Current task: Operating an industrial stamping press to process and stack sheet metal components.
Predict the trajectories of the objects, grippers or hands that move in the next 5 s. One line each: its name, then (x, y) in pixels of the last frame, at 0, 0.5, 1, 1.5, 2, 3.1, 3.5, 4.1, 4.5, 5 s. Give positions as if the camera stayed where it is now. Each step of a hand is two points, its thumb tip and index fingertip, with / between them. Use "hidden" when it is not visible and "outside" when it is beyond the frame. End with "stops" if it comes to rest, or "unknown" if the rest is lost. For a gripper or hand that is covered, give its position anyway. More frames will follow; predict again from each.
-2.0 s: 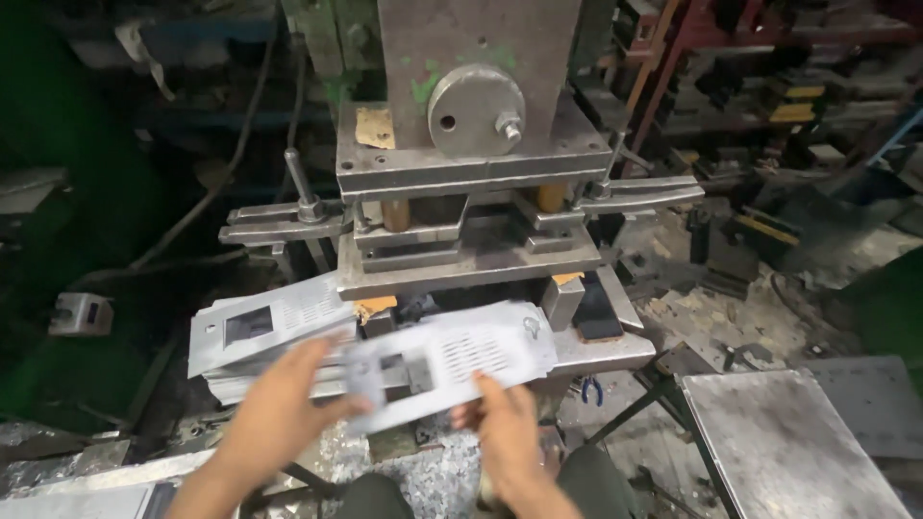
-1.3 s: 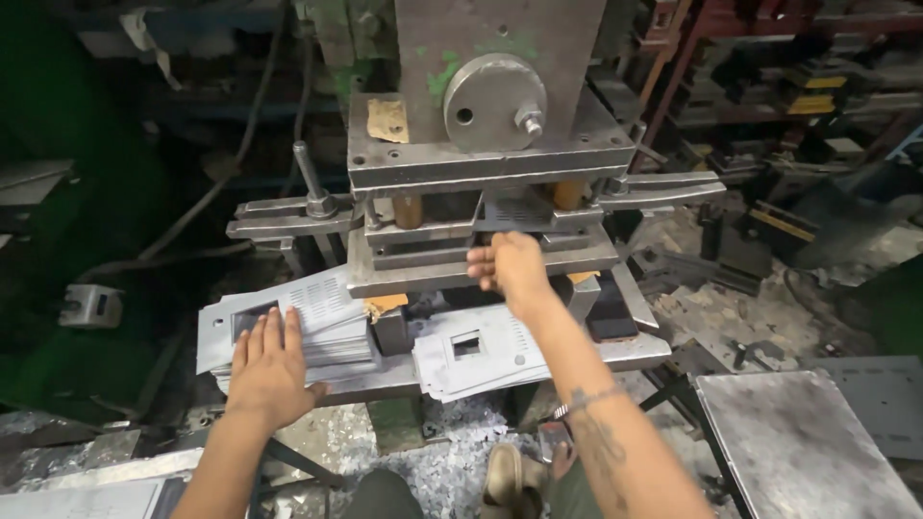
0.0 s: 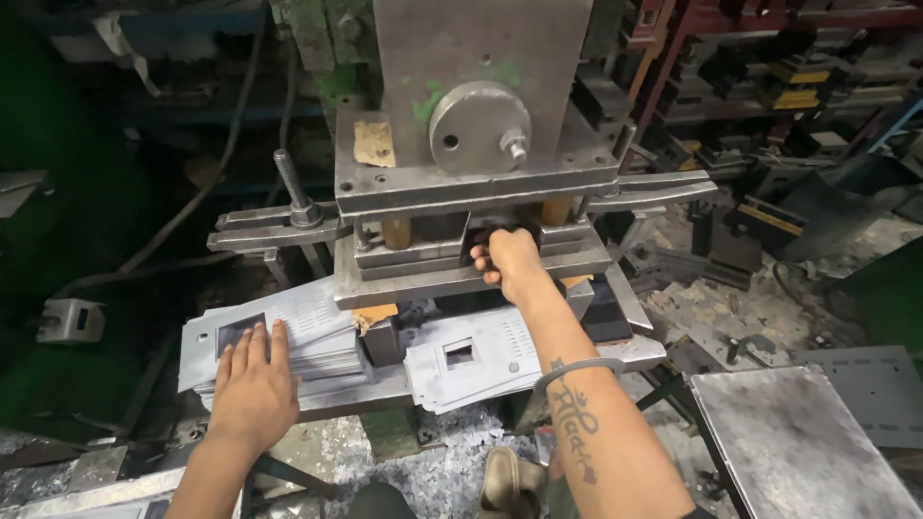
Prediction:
slotted sheet metal panel: (487, 231) (484, 225) (479, 348) stops
slotted sheet metal panel: (268, 324) (268, 324) (240, 339) (232, 334) (232, 352) (490, 223) stops
left hand: (295, 377)/(272, 322) (291, 372)/(270, 325) (205, 361)/(214, 331) (249, 385)/(231, 345) (231, 398)/(217, 390) (321, 405)/(273, 329) (312, 409)/(270, 326) (312, 403)/(274, 325) (310, 392)/(273, 325) (305, 391)/(275, 327)
right hand: (493, 240)/(481, 242) (491, 245)/(486, 247) (521, 385)/(510, 399) (490, 427)/(479, 443) (482, 446)/(473, 462) (511, 258)/(504, 262) (491, 230)/(476, 233) (487, 241)/(477, 239) (490, 241)/(477, 240) (489, 236)/(475, 232)

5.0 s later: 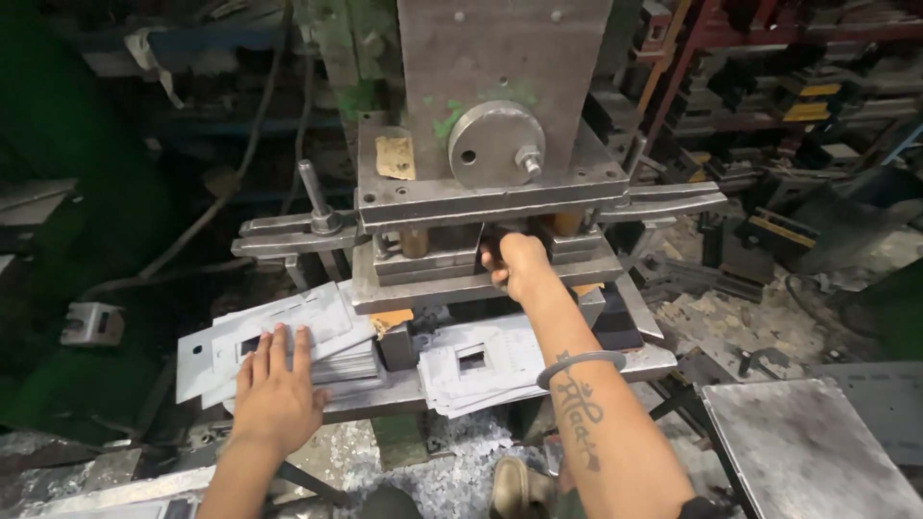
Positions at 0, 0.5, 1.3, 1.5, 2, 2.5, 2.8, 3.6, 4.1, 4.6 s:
slotted sheet metal panel: (499, 234) (511, 339) (493, 360) (493, 360) (493, 360) (493, 360) (493, 360) (493, 360) hidden hidden
slotted sheet metal panel: (265, 339) (268, 351) (487, 317) (499, 253) (498, 233) (500, 233) (500, 232) (485, 273) (497, 358) (497, 358)
slotted sheet metal panel: hidden hidden (286, 336) (286, 336) (286, 336) (286, 336) (286, 336) (286, 336) (277, 334) (231, 354)
left hand: (325, 392)/(297, 329) (299, 392)/(298, 348) (364, 400)/(344, 329) (317, 398)/(281, 330) (313, 405)/(274, 336) (313, 404)/(276, 335) (311, 405)/(275, 335) (307, 396)/(267, 336) (203, 386)/(215, 392) (128, 411)/(155, 410)
right hand: (504, 245)/(491, 241) (539, 369)/(536, 381) (550, 330)/(535, 330) (559, 267)/(546, 275) (499, 242)/(484, 249) (502, 251)/(495, 249) (503, 252)/(495, 250) (515, 296)/(508, 304) (523, 401)/(511, 417) (500, 410)/(488, 425)

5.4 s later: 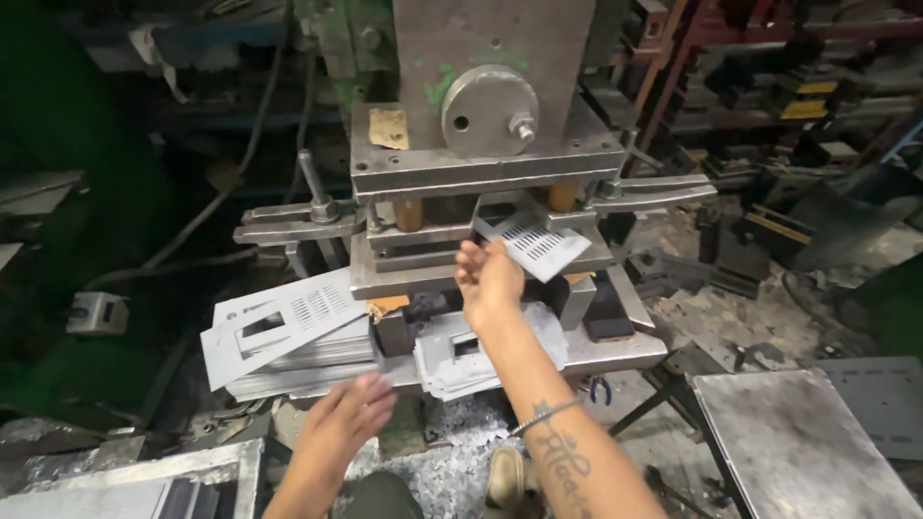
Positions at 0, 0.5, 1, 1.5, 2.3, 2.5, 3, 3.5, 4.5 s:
slotted sheet metal panel: (525, 235) (475, 240) (477, 220) (486, 223) (486, 224) (472, 275) (475, 342) stops
slotted sheet metal panel: (287, 321) (287, 321) (271, 312) (277, 310) (235, 338) (178, 357) (470, 278) (484, 222) (483, 224)
left hand: (358, 380)/(378, 376) (206, 402)/(253, 399) (218, 359)/(223, 370) (227, 358)/(226, 367) (167, 396)/(187, 401) (100, 428)/(116, 427) (390, 303)/(406, 310) (339, 395)/(351, 395) (188, 356)/(199, 368)
right hand: (486, 244)/(476, 240) (508, 253)/(498, 258) (480, 235)/(473, 241) (486, 240)/(479, 237) (489, 237)/(485, 238) (506, 303)/(500, 307) (488, 331)/(474, 331) (484, 231)/(474, 240) (488, 234)/(479, 236)

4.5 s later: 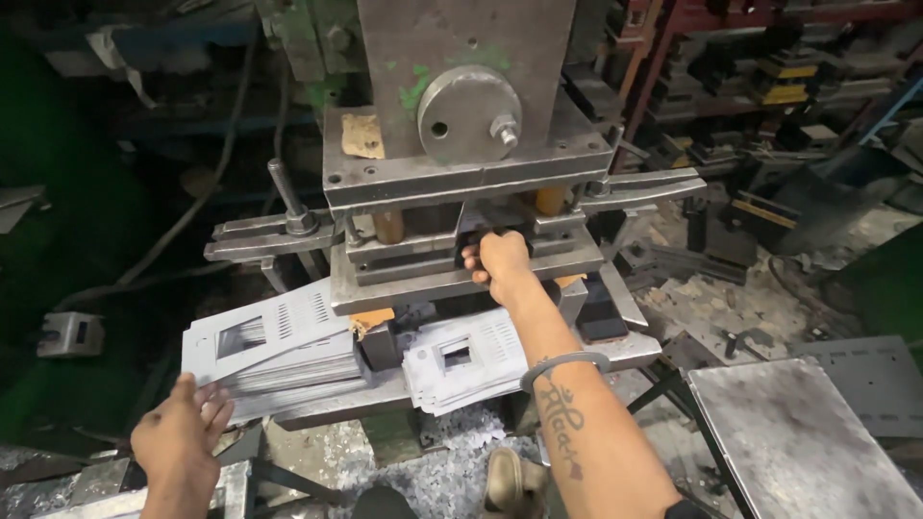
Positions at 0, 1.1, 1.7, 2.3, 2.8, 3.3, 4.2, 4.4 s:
slotted sheet metal panel: (479, 228) (475, 359) stops
slotted sheet metal panel: (265, 330) (276, 332) (491, 288) (485, 233) stops
slotted sheet metal panel: hidden hidden (268, 334) (268, 334) (268, 334) (272, 336) (268, 354) (269, 352)
left hand: (180, 381)/(193, 391) (173, 424)/(192, 365) (403, 351)/(375, 291) (347, 382)/(322, 319) (346, 382)/(319, 319) (350, 384)/(323, 331) (348, 385)/(331, 326) (346, 384)/(330, 325)
right hand: (485, 238)/(476, 241) (506, 387)/(500, 400) (510, 302)/(499, 307) (486, 245)/(475, 252) (483, 244)/(476, 242) (489, 239)/(478, 238) (490, 233)/(479, 231) (493, 242)/(488, 247)

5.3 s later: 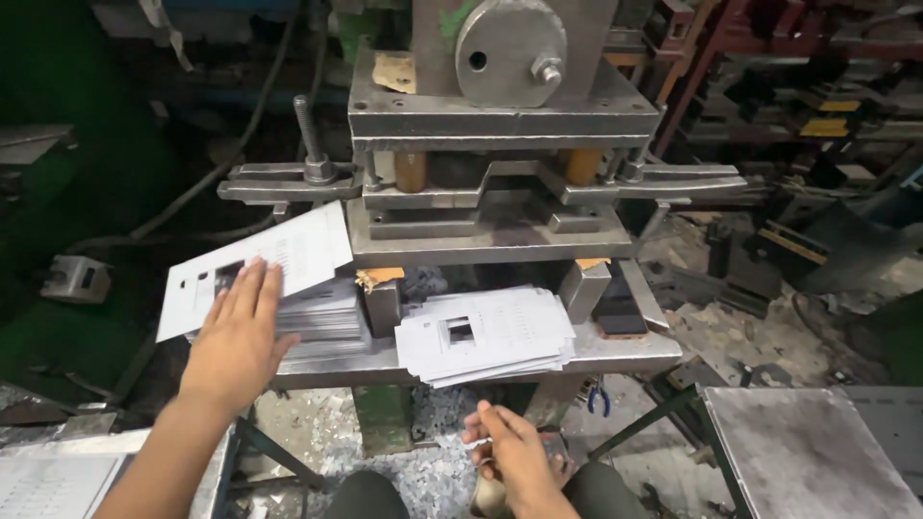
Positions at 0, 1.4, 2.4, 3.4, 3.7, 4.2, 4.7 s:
slotted sheet metal panel: (257, 271) (495, 223) (519, 201) (516, 205) (513, 205) (509, 207) (492, 320)
left hand: (286, 318)/(263, 260) (344, 368)/(312, 272) (352, 364)/(311, 270) (353, 358)/(314, 267) (354, 353)/(313, 265) (350, 350)/(310, 268) (328, 344)/(305, 274)
right hand: (487, 405)/(473, 423) (552, 236)/(546, 239) (528, 215)/(519, 209) (523, 214)/(517, 213) (524, 216)/(515, 212) (521, 207)/(514, 209) (531, 352)/(522, 365)

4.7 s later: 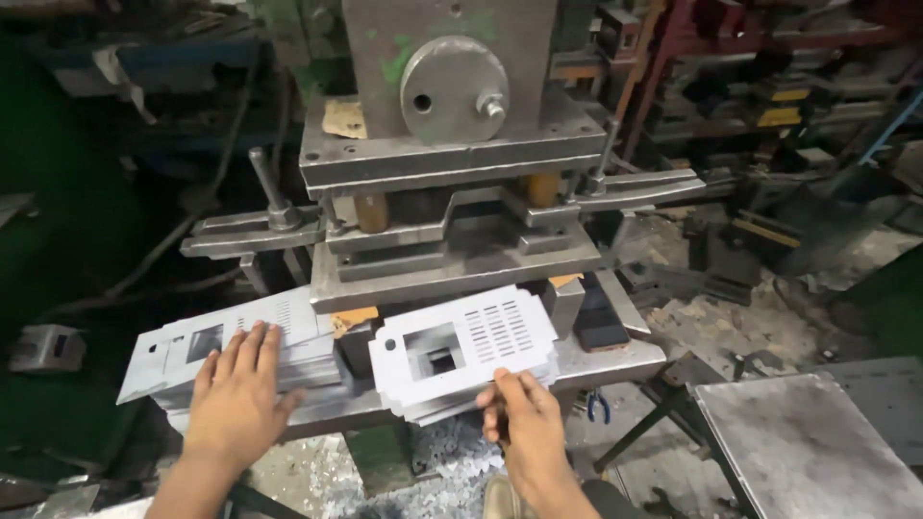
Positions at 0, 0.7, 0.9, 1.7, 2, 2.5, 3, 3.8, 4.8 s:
slotted sheet metal panel: (222, 340) (211, 340) (250, 300) (478, 234) (480, 231) (472, 225) (471, 222) (469, 233) (473, 356)
left hand: (302, 389)/(271, 321) (193, 367)/(243, 316) (236, 343)/(245, 299) (319, 392)/(272, 315) (323, 408)/(278, 317) (323, 410)/(279, 322) (322, 406)/(276, 322) (319, 402)/(275, 323) (249, 390)/(275, 334)
right hand: (505, 371)/(498, 385) (502, 452)/(493, 470) (483, 446)/(468, 458) (542, 258)/(532, 262) (481, 251)/(468, 255) (485, 232)/(474, 228) (480, 236)/(471, 237) (476, 237)/(469, 240) (515, 390)/(501, 410)

